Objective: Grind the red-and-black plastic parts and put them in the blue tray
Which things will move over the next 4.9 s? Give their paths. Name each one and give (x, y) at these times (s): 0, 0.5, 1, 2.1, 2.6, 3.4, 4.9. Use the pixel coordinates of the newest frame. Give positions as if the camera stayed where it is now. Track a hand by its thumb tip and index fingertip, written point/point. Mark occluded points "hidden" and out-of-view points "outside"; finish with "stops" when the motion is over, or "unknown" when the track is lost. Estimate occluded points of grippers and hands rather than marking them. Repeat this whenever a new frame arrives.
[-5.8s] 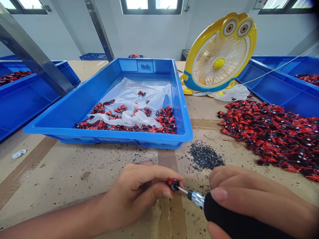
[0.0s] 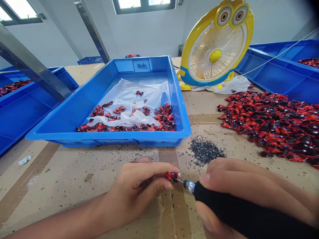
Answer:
black rotary grinder handpiece: (238, 211) (278, 201) (277, 212) (245, 215) (242, 213) (242, 211) (270, 209)
right hand: (205, 188)/(209, 185) (232, 196)/(237, 178) (225, 208)/(226, 182) (190, 214)/(207, 182) (184, 213)/(203, 186) (189, 209)/(204, 187) (221, 195)/(228, 184)

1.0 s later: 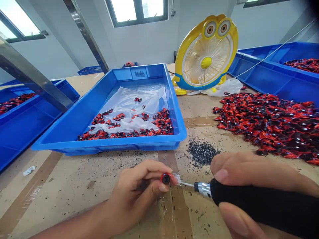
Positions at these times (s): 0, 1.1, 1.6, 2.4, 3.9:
black rotary grinder handpiece: (257, 202) (235, 209) (233, 208) (233, 206) (253, 201)
right hand: (214, 202)/(216, 180) (187, 213)/(201, 182) (182, 213)/(197, 186) (186, 208)/(199, 187) (213, 193)/(217, 181)

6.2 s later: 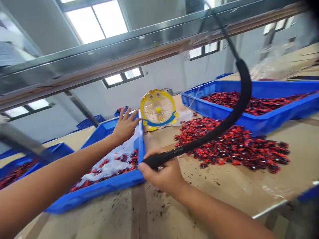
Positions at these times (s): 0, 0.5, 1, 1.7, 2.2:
black rotary grinder handpiece: (162, 158) (160, 156) (162, 157) (162, 160) (153, 171)
red-and-black plastic part: hidden hidden (123, 157) (95, 164) (116, 199)
left hand: (142, 129)/(142, 122) (124, 160)/(124, 156) (126, 157)/(126, 153) (92, 163)/(97, 158) (120, 203)/(116, 194)
right hand: (137, 164)/(141, 161) (143, 158)/(145, 156) (146, 157)/(150, 156) (142, 163)/(146, 158) (122, 186)/(133, 170)

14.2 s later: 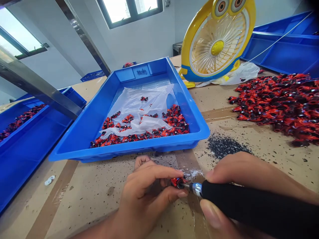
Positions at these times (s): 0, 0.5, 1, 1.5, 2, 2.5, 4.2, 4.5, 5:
black rotary grinder handpiece: (252, 204) (258, 198) (279, 203) (273, 197) (266, 205) (253, 208) (248, 205) (251, 204) hidden
left hand: (191, 187)/(182, 178) (186, 183)/(181, 177) (184, 186)/(183, 181) (183, 188)/(172, 180) (185, 185)/(186, 180) (187, 183)/(186, 179) (186, 181)/(186, 179) (181, 181)/(186, 177) (181, 182)/(183, 179)
right hand: (201, 187)/(211, 186) (205, 188)/(217, 178) (185, 206)/(209, 173) (180, 199)/(203, 169) (199, 192)/(215, 175) (202, 188)/(208, 184) (202, 184)/(203, 184) (202, 184)/(206, 185) (262, 168)/(264, 169)

